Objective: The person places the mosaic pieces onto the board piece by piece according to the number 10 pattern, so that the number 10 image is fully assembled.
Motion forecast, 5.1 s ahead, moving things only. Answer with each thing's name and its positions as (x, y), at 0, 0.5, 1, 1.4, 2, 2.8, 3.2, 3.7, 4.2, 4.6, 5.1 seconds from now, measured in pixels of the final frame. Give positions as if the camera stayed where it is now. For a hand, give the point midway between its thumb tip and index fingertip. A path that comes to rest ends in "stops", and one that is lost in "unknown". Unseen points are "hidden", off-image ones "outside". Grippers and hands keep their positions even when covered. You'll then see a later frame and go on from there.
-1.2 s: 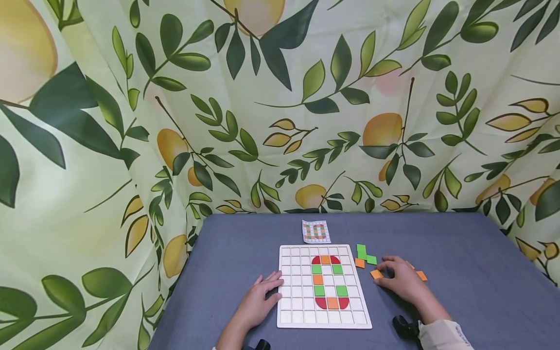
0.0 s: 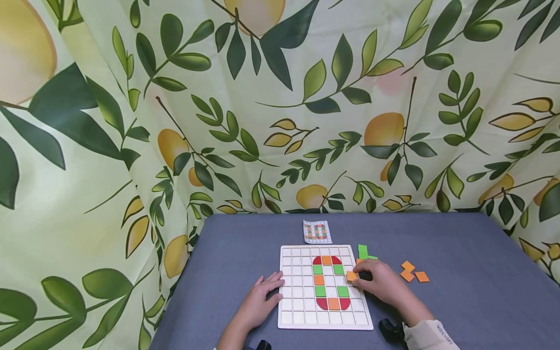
orange square tile: (353, 276) (343, 280) stops
orange square tile: (407, 275) (407, 275) (407, 275) (407, 275) (407, 275) (407, 275) (407, 275) (405, 276) (400, 275) (399, 275) (373, 260)
right hand: (357, 281) (347, 285) (346, 286) (346, 286) (349, 286) (404, 271) (412, 277) (410, 277) (407, 279) (407, 278) (378, 266)

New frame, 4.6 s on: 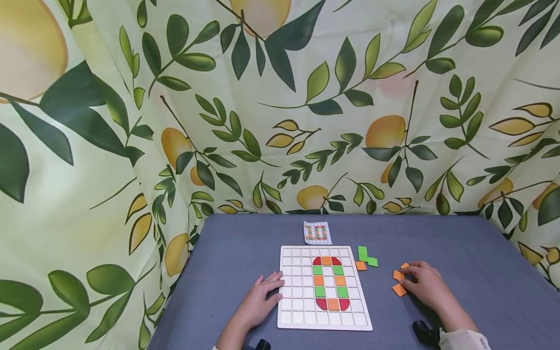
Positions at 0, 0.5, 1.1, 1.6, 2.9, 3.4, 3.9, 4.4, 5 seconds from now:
orange square tile: (399, 276) (373, 261) (297, 263) (288, 261) stops
green square tile: (373, 262) (373, 262) (373, 262) (373, 262) (373, 262) (373, 262) (373, 262) (372, 261) (345, 245)
right hand: (406, 280) (378, 267) (301, 268) (292, 265) (293, 264) (343, 243) (376, 260) (377, 266) (348, 251)

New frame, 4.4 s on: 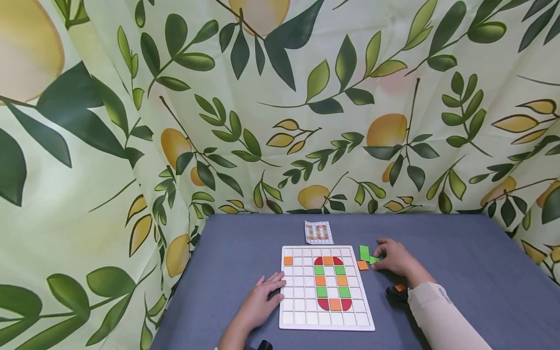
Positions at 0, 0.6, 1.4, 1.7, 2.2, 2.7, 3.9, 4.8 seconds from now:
green square tile: (374, 261) (347, 245) (302, 258) (298, 260) stops
right hand: (379, 266) (350, 251) (302, 263) (301, 266) (300, 267) (305, 264) (366, 268) (368, 266)

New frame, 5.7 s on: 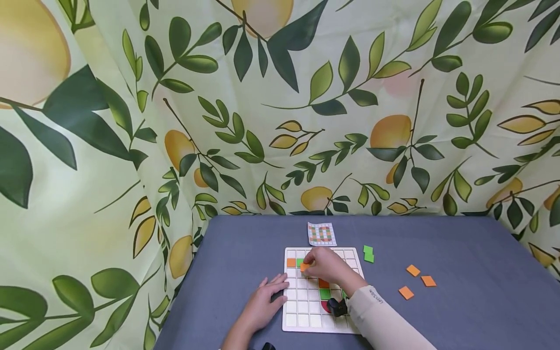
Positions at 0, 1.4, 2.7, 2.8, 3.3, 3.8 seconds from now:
right hand: (307, 273) (304, 277) (342, 253) (351, 253) (379, 262) (376, 264)

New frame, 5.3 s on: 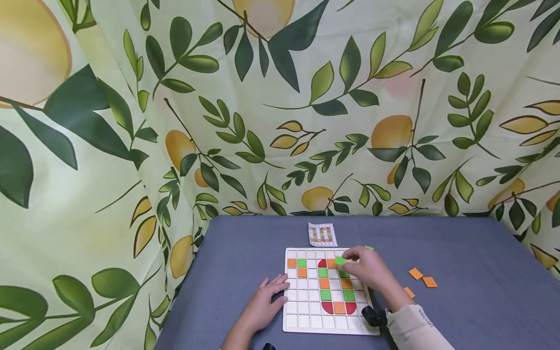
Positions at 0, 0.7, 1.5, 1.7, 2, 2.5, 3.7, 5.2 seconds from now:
green square tile: (340, 262) (301, 284) stops
right hand: (345, 267) (305, 291) (305, 290) (305, 289) (306, 291) (317, 278) (407, 291) (411, 299)

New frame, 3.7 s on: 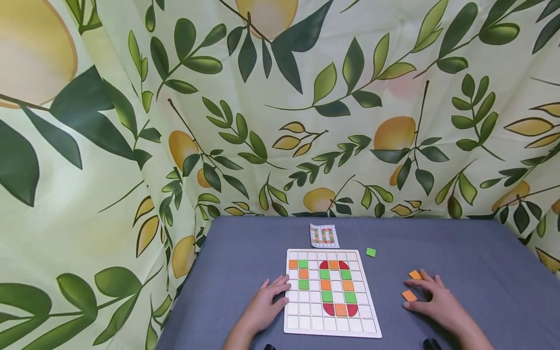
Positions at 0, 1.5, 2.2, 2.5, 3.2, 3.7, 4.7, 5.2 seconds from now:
orange square tile: (409, 296) (411, 298) (369, 290) (323, 293) (303, 295) stops
right hand: (410, 294) (413, 302) (370, 295) (324, 299) (305, 302) (305, 300) (390, 282) (420, 286)

